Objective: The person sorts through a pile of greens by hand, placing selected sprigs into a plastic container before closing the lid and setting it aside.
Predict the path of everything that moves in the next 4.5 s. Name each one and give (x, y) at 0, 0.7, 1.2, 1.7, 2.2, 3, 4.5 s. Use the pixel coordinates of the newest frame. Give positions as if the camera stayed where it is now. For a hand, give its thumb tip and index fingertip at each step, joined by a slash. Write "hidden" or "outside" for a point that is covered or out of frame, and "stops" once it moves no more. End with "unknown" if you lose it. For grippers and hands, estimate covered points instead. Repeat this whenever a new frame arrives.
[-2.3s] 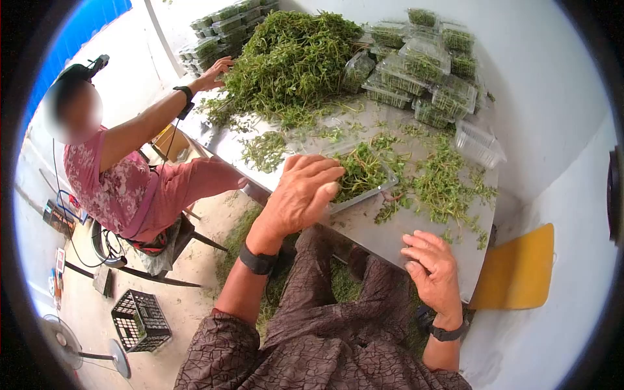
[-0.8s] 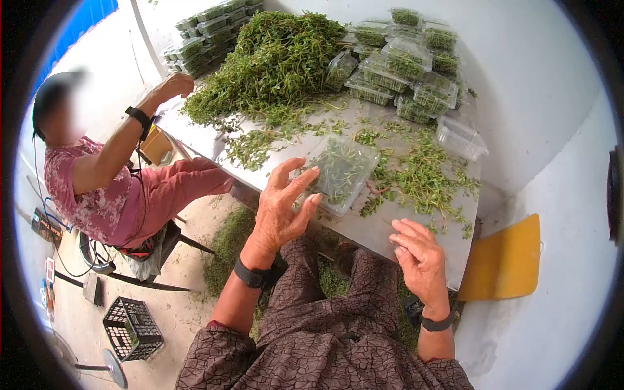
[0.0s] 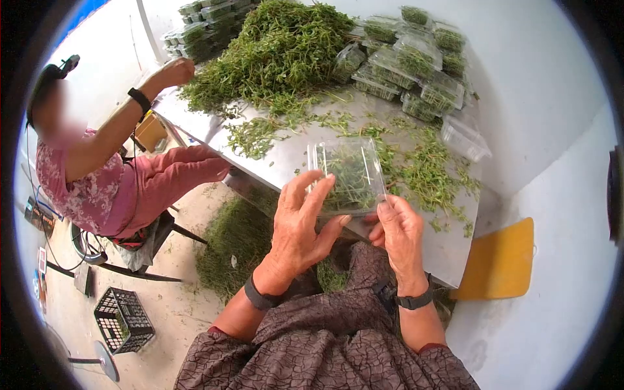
clear plastic clamshell container of greens: (345, 178) (327, 165) stops
left hand: (332, 215)/(335, 182) (292, 165)/(291, 147) (292, 164)/(293, 150) (293, 163)/(297, 151) stops
right hand: (381, 203)/(374, 199) (450, 184)/(454, 168) (433, 161)/(434, 159) (438, 144)/(436, 141) (395, 146)/(392, 132) (450, 173)/(447, 173) (369, 177)/(361, 160)

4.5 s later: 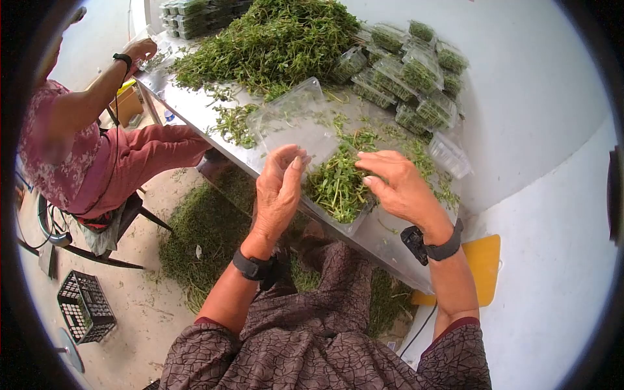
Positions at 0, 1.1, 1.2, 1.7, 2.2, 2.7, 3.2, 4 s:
clear plastic clamshell container of greens: (324, 166) (323, 166) (321, 166) (324, 162) (340, 178) (355, 192) (348, 217) (296, 302)
left hand: (295, 159)/(296, 147) (280, 165)/(286, 141) (281, 166)/(287, 142) (287, 168)/(289, 144) (298, 176)/(296, 148) (340, 227)/(325, 180) (318, 243)/(318, 219) (268, 265)/(268, 272)
right hand: (367, 182)/(362, 164) (333, 230)/(339, 206) (334, 231)/(339, 208) (325, 218)/(331, 196) (369, 235)/(382, 218) (368, 238)/(365, 219) (383, 243)/(374, 228) (328, 288)/(331, 290)

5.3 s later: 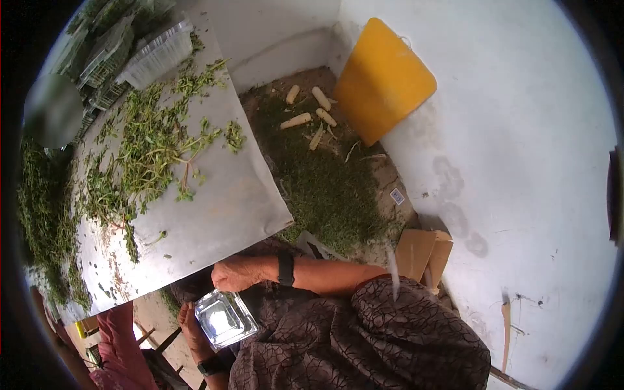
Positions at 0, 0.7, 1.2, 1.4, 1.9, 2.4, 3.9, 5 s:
clear plastic clamshell container of greens: (225, 318) (228, 315) (231, 313) (231, 314) (234, 306) (236, 310) (227, 315) (229, 339)
left hand: (189, 303)/(196, 303) (196, 302)/(204, 308) (197, 304)/(205, 313) (196, 306)/(203, 315) (201, 299)/(208, 305) (202, 306)/(209, 309) (198, 312)/(201, 312) (208, 332)/(206, 325)
right hand: (221, 286)/(226, 288) (220, 289)/(227, 291) (228, 285)/(234, 286) (226, 284)/(233, 285) (229, 278)/(235, 279) (231, 279)/(235, 280) (215, 285)/(211, 277) (201, 331)/(202, 322)

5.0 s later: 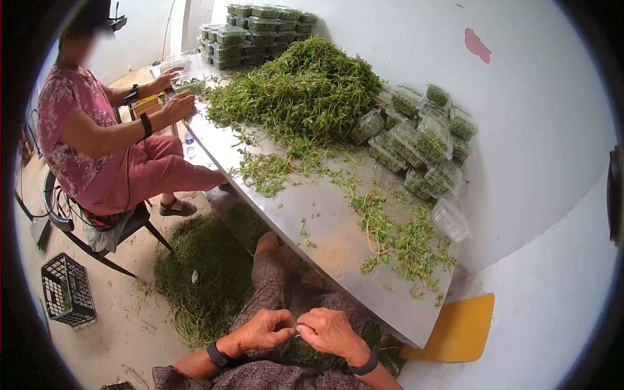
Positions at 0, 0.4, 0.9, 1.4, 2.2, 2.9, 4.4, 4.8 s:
clear plastic clamshell container of greens: (302, 351) (302, 356) (306, 344) (314, 339) (359, 350) (467, 255) (461, 174) (452, 159)
left hand: (294, 332)/(292, 327) (296, 336)/(295, 330) (287, 320)/(284, 318) (299, 317)/(295, 318) (289, 306)/(286, 304) (295, 297)/(295, 293) stops
right hand: (299, 328)/(304, 325) (302, 332)/(311, 330) (322, 337)/(324, 324) (341, 331)/(335, 327) (397, 347)/(393, 343) (495, 277)/(488, 274) (478, 188)/(476, 189) (469, 172)/(465, 175)

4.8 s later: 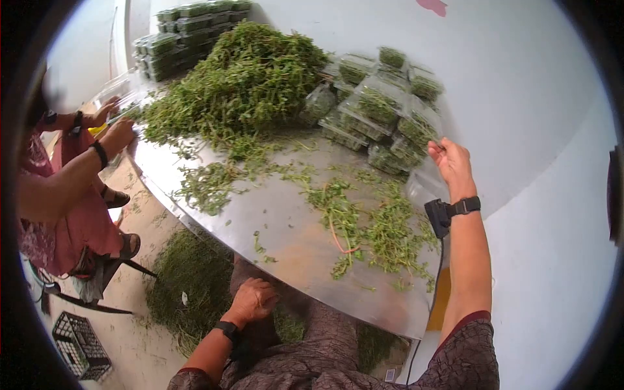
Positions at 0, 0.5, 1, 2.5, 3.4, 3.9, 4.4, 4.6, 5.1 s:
bunch of leafy greens: hidden hidden hidden (268, 93) (375, 144) (363, 221) (385, 224) stops
right hand: (441, 137)/(437, 140) (449, 134)/(441, 142) (407, 106)/(433, 84) (277, 99)/(270, 80) (388, 147)/(378, 132) (398, 230)/(375, 212) (377, 248)/(366, 213) (341, 267)/(332, 245) (369, 279)/(358, 270)

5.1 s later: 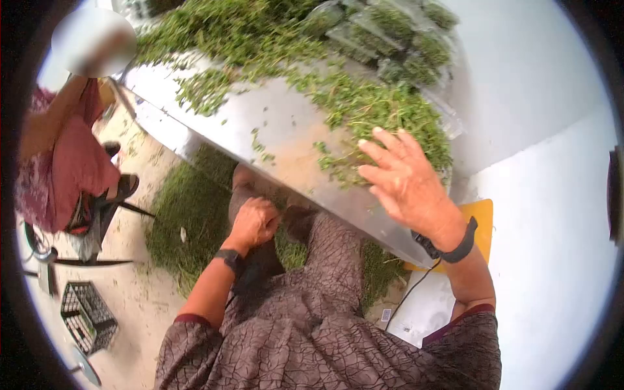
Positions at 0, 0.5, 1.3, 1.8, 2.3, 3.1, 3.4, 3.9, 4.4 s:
empty clear plastic clamshell container: (445, 114) (438, 108) (463, 121) (504, 145) (378, 153) (284, 181) (287, 172) (296, 170) (289, 176)
left hand: (274, 221)/(270, 221) (275, 218)/(271, 217) (275, 216)/(271, 217) (273, 218)/(270, 218) (263, 227)/(308, 207) (183, 226)/(274, 173) (189, 220)/(275, 166) (216, 212)/(285, 162) (219, 217)/(281, 178)
right hand: (382, 184)/(370, 172) (453, 125)/(451, 110) (488, 137)/(485, 125) (523, 171)/(524, 160) (431, 263)/(443, 260) (288, 272)/(284, 261) (294, 267)/(290, 252) (310, 255)/(311, 242) (317, 257)/(326, 245)

